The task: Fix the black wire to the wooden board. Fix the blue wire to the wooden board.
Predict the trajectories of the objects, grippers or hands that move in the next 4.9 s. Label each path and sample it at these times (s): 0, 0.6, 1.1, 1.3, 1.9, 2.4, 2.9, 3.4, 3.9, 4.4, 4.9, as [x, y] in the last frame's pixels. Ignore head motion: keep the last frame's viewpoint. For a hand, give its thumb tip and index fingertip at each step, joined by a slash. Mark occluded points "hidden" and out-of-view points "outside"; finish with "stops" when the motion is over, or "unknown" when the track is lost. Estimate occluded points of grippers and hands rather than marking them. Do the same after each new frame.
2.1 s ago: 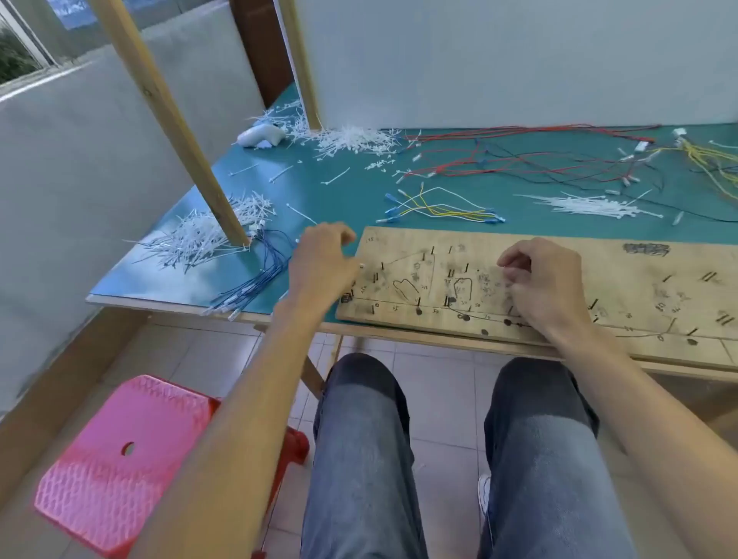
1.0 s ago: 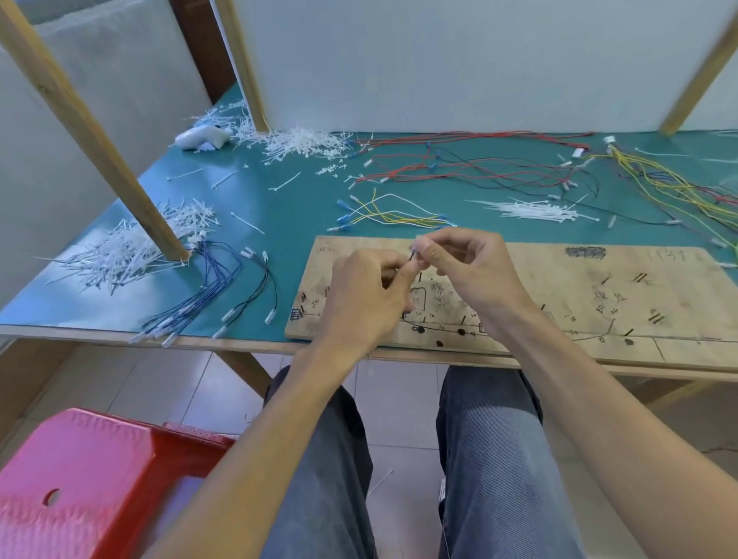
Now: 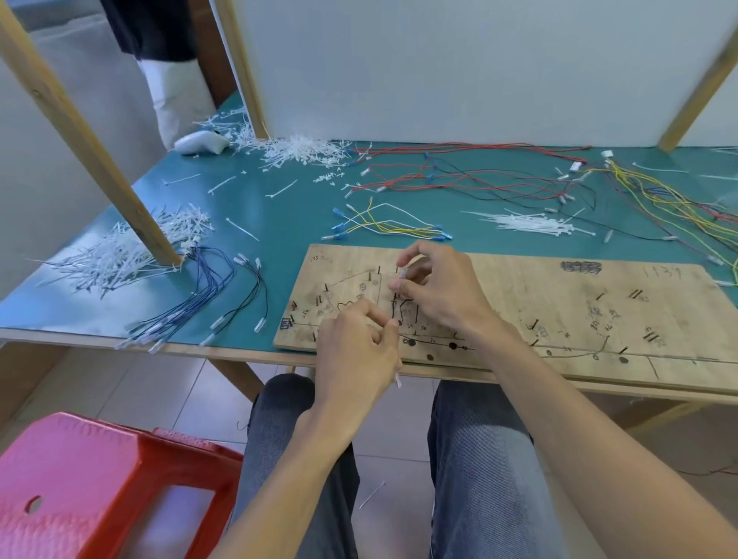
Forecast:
short black wire: [393, 313] [398, 315] [393, 333] [400, 347] [401, 348] [400, 341] stops
blue wire with white connector: hidden hidden hidden hidden hidden [219, 170] [389, 257] [377, 290] [376, 300] [373, 301] [373, 311]
left hand: [397, 318]/[395, 328] [397, 326]/[396, 336] [391, 337]/[386, 345] [347, 291]/[337, 311] [211, 266]/[214, 269] [197, 180]/[202, 191] [375, 291]/[375, 290] [362, 318]/[360, 320] [364, 334]/[357, 340] [361, 334]/[362, 345] [353, 342]/[349, 364]
right hand: [388, 284]/[400, 270] [391, 285]/[393, 272] [390, 297]/[396, 293] [389, 299]/[395, 290] [392, 289]/[399, 289] [395, 279]/[399, 281] [386, 220]/[373, 233] [388, 237]/[392, 243] [383, 236]/[376, 237] [363, 256]/[377, 248] [366, 255]/[369, 261]

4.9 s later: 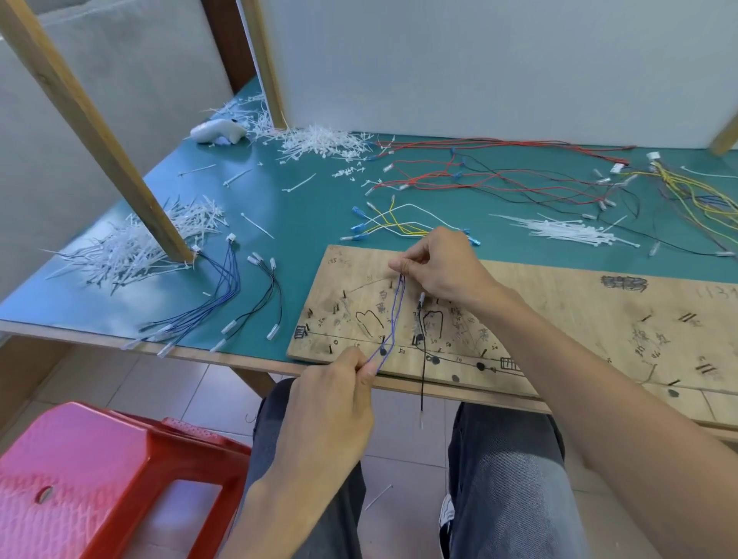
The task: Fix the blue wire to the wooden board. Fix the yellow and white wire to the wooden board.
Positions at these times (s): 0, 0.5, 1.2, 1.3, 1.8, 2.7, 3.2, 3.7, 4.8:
blue wire with white connector: [394, 323] [386, 343] [357, 331] [357, 332] [355, 332] [389, 332] [391, 330] [392, 329] [361, 344]
yellow and white wire: [407, 218] [407, 218] [407, 218] [407, 218] [407, 218] [407, 218] [410, 217] [403, 151] [382, 312]
left hand: [373, 358]/[367, 382] [372, 370]/[362, 393] [336, 295]/[333, 301] [335, 292]/[336, 299] [337, 300]/[337, 300] [387, 320]/[383, 308] [383, 319]/[380, 304] [388, 319]/[382, 303] [365, 317]/[370, 336]
right hand: [388, 261]/[390, 266] [372, 304]/[373, 298] [374, 338]/[368, 346] [373, 337]/[369, 346] [375, 336]/[370, 348] [449, 295]/[451, 289] [443, 232]/[448, 230] [450, 139]/[448, 132] [401, 261]/[399, 255]

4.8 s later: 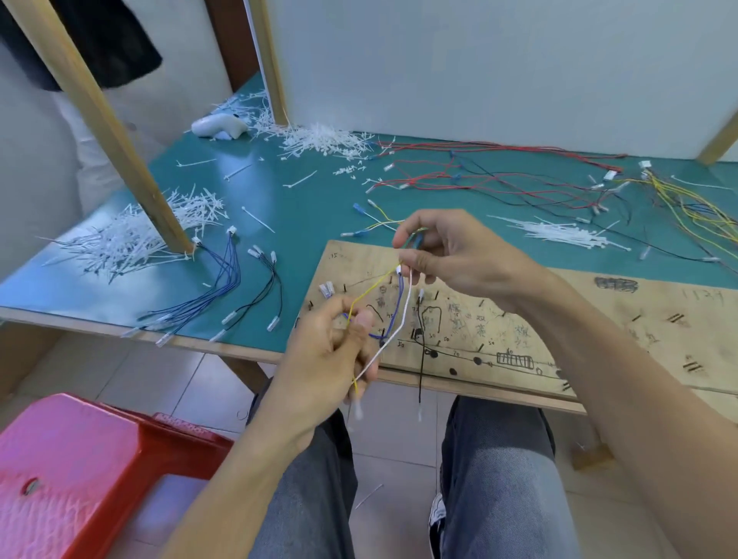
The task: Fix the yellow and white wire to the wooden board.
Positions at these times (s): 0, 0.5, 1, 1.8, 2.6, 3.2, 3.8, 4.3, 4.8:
yellow and white wire: [386, 302] [382, 312] [384, 324] [384, 331] [388, 326] [387, 332] [386, 329] stops
left hand: [368, 308]/[372, 328] [385, 328]/[379, 332] [383, 353]/[380, 354] [375, 349]/[377, 351] [394, 379]/[409, 340] [394, 384]/[408, 346] [388, 380]/[401, 340] [393, 382]/[406, 340] [395, 382]/[408, 343]
right hand: [404, 255]/[401, 249] [381, 273]/[387, 258] [391, 270]/[379, 264] [393, 369]/[378, 359] [421, 352]/[417, 347] [424, 308]/[436, 321] [412, 300]/[421, 288] [413, 291]/[417, 290] [405, 284]/[409, 284]

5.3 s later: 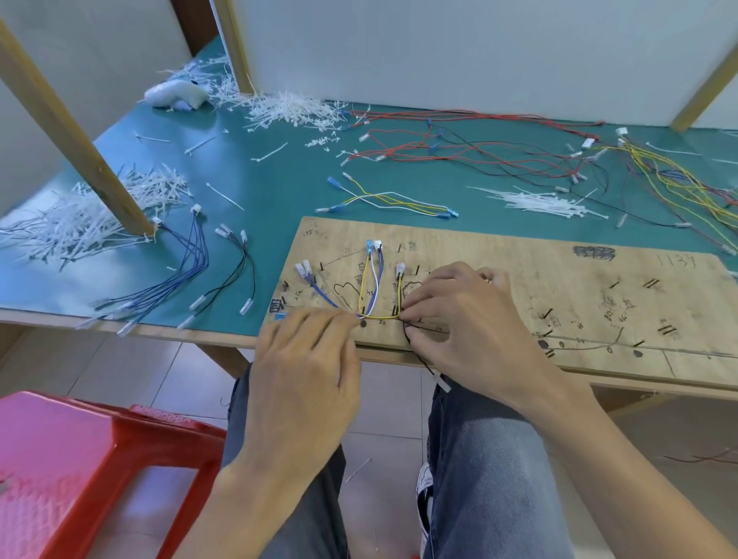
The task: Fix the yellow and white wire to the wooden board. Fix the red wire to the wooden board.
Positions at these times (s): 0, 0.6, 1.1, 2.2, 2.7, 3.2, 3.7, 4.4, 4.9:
left hand: [347, 340]/[356, 323] [321, 325]/[326, 317] [310, 275]/[311, 275] [361, 313]/[366, 308] [371, 307]/[362, 305] [410, 186]/[391, 203] [375, 121]/[376, 117] [370, 128]/[366, 119] [389, 88]/[392, 100]
right hand: [408, 326]/[401, 324] [364, 327]/[362, 300] [368, 325]/[357, 310] [406, 321]/[398, 299] [402, 313]/[409, 298] [463, 196]/[471, 223] [467, 202]/[484, 222] stops

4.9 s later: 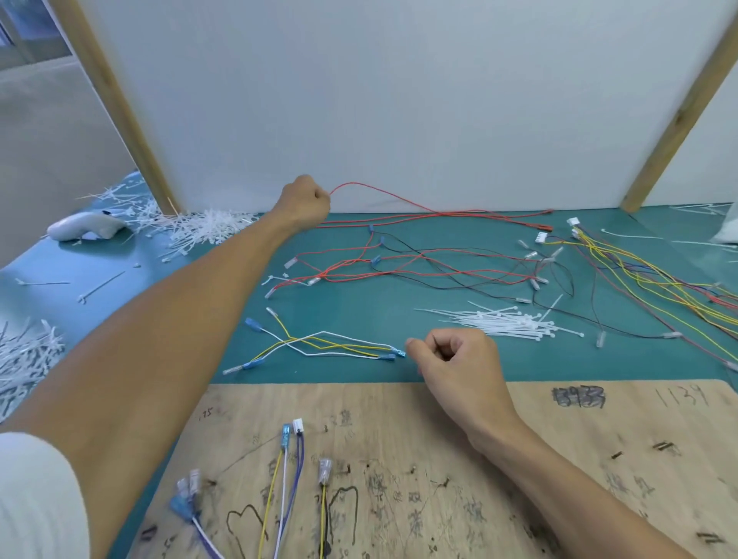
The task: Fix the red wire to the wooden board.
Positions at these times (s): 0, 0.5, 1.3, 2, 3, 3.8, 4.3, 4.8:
long red wire: [421, 207] [421, 205] [475, 114] [535, 402] outside outside outside outside
left hand: [315, 205]/[319, 216] [308, 199]/[317, 203] [343, 136]/[352, 143] [208, 365]/[220, 390] [131, 528]/[143, 526] [122, 543]/[175, 497] outside outside
right hand: [412, 342]/[431, 373] [411, 342]/[429, 373] [447, 314]/[426, 324] [577, 366]/[499, 378] outside outside outside outside

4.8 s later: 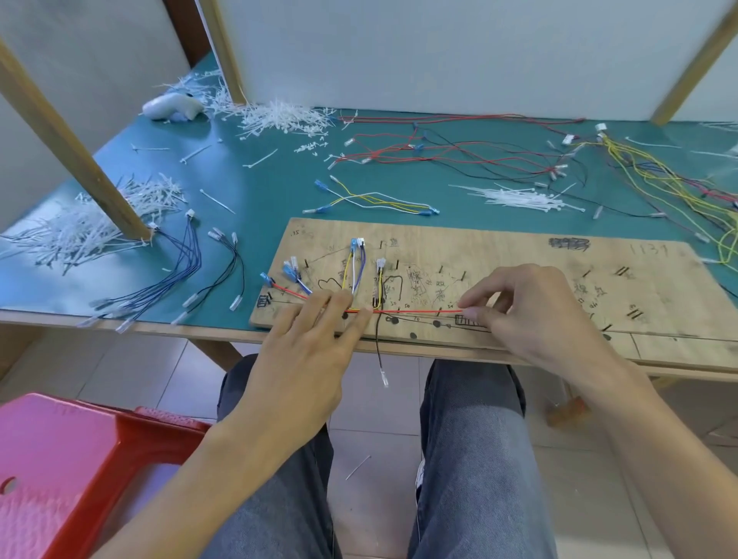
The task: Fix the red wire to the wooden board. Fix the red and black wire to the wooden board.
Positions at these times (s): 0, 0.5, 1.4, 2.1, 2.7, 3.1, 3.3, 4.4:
long red wire: [444, 311] [466, 313] [475, 318] [470, 315] stops
red and black wire: hidden hidden hidden hidden hidden [468, 149] [467, 151] [482, 44]
left hand: [318, 377]/[349, 317] [354, 356]/[390, 321] [363, 357]/[396, 323] [343, 340]/[398, 297] [370, 279]/[393, 274] [383, 154]/[385, 148] [377, 163]/[378, 153] [406, 55]/[407, 73]
right hand: [462, 312]/[462, 310] [506, 314]/[483, 309] [551, 338]/[502, 312] [533, 342]/[510, 292] [472, 246]/[470, 252] [430, 208]/[442, 235] [432, 211]/[445, 236] [511, 119]/[486, 148]

